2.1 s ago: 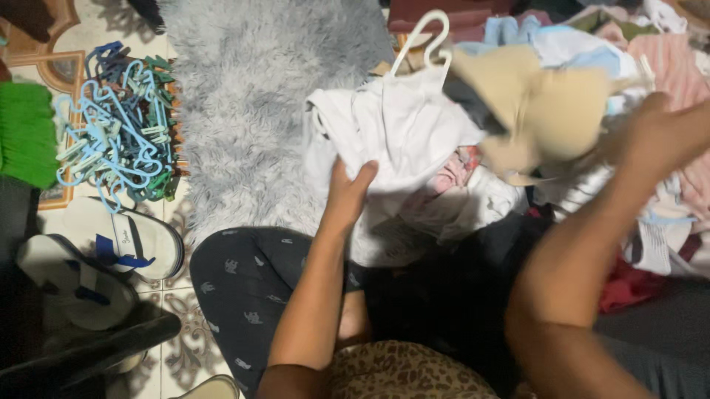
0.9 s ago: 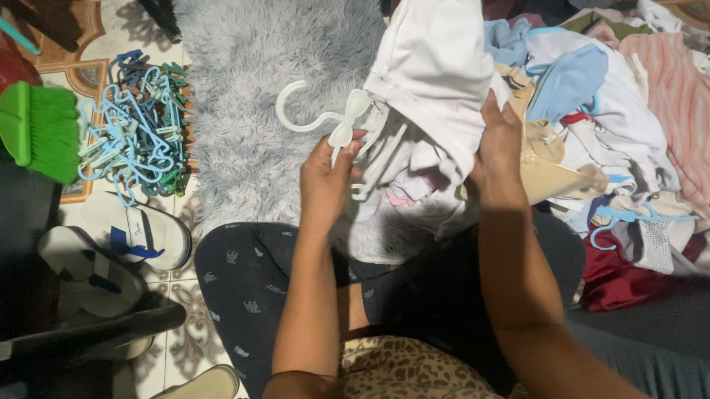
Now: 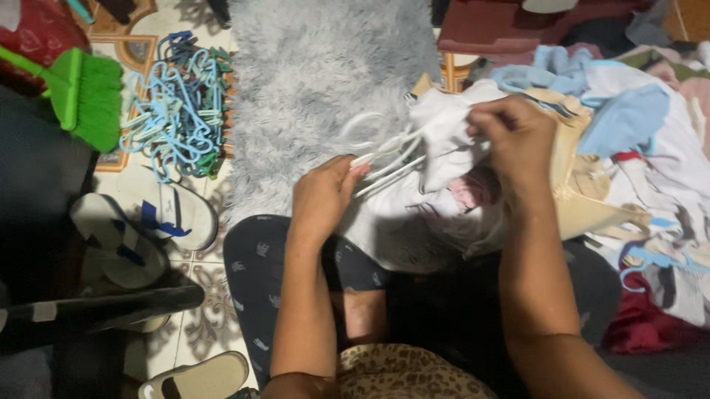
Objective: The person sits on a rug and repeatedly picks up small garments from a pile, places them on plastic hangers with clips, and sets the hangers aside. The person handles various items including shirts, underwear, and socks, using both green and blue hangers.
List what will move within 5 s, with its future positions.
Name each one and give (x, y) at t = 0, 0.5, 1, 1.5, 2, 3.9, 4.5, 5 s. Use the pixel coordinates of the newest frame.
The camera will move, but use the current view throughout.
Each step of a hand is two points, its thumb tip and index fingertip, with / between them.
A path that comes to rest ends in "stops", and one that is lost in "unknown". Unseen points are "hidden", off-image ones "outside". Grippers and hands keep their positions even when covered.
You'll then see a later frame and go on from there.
white garment: (447, 133) (424, 113) (438, 109) (431, 131) (501, 123) (590, 102) stops
white plastic hanger: (383, 155) (178, 91) (268, 120) stops
beige bra: (571, 166) (571, 166) (571, 166) (571, 166) (577, 160) (651, 215) stops
pink striped garment: (690, 100) (690, 100) (690, 100) (690, 100) (690, 100) hidden hidden outside
left hand: (365, 166)/(354, 170) (204, 132)/(200, 126) (191, 107)/(153, 109) (424, 158)/(395, 145) (540, 177)/(484, 137) (634, 241)/(673, 183) (553, 211)/(571, 203) (538, 147)/(555, 113)
right hand: (479, 117)/(479, 111) (397, 144)/(411, 115) (424, 155)/(427, 134) (637, 206)/outside (653, 224)/(637, 206) unknown

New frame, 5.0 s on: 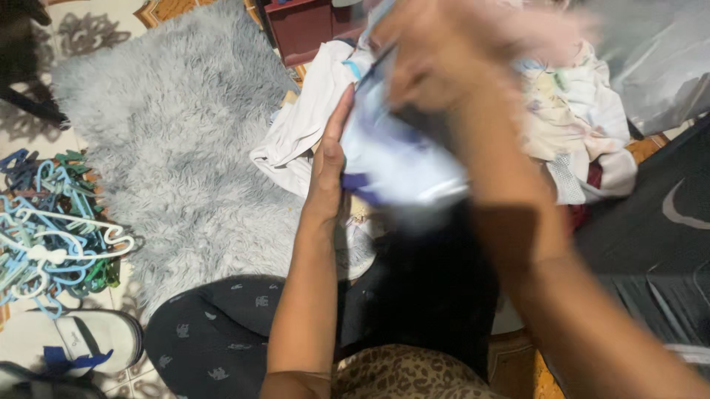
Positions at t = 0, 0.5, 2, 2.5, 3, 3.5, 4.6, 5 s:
light blue plastic hanger: hidden (317, 106) (355, 115) (346, 112) (307, 85) (330, 101) (318, 93) (325, 93)
pink striped garment: (538, 31) (426, 51) (390, 60) (379, 51) (374, 74) stops
pale blue garment with purple trim: (399, 155) (321, 200) (288, 162) stops
dark brown clothespin: hidden hidden (448, 41) (379, 71) (332, 103) hidden hidden hidden
dark brown clothespin: hidden hidden hidden hidden hidden hidden (385, 86) (342, 108)
left hand: (336, 141)/(344, 102) (323, 168)/(326, 133) (339, 123)/(340, 133) (337, 120)/(340, 131) (290, 93)/(308, 96) (331, 115)/(328, 103) (314, 109)/(314, 112) (314, 104)/(319, 118)
right hand: (386, 39)/(385, 5) (379, 71)/(374, 66) (468, 13)/(475, 4) (374, 77)/(371, 59) (342, 113)/(340, 96) (344, 135)/(342, 116) (375, 97)/(381, 82) (344, 119)/(343, 103)

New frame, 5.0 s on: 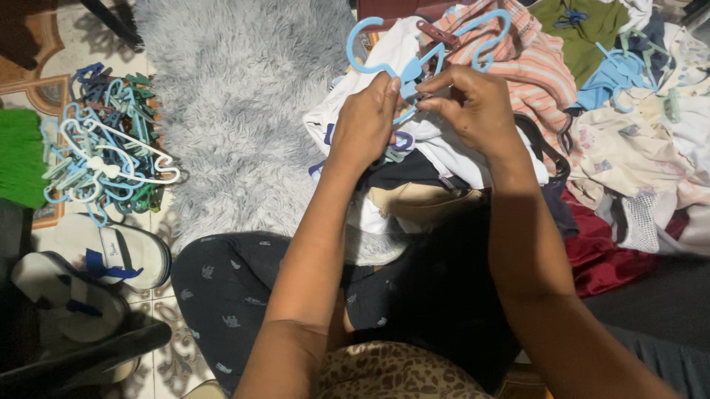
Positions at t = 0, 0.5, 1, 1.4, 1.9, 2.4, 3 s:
light blue plastic hanger: (410, 73) (395, 64) (366, 47) (386, 62) (377, 62) (387, 68) (402, 68)
pale blue garment with purple trim: (399, 142) (399, 142) (369, 132) (378, 134) (394, 113) (385, 141) (396, 129)
dark brown clothespin: (423, 93) (395, 95) (397, 87) (398, 80) (398, 83) (398, 85) hidden
pale green clothespin: (395, 154) (395, 143) (395, 134) (395, 128) (392, 128) (386, 130) (438, 89)
left hand: (396, 83)/(396, 99) (380, 88)/(378, 85) (357, 76)/(362, 76) (385, 112)/(374, 87) (369, 123)/(366, 110) (374, 129)/(383, 103) (377, 107)/(380, 95)
right hand: (421, 106)/(426, 88) (388, 140)/(389, 118) (388, 140)/(386, 126) (393, 111)/(397, 103) (392, 117)/(397, 100) (392, 142)/(393, 125) (436, 82)/(446, 64)

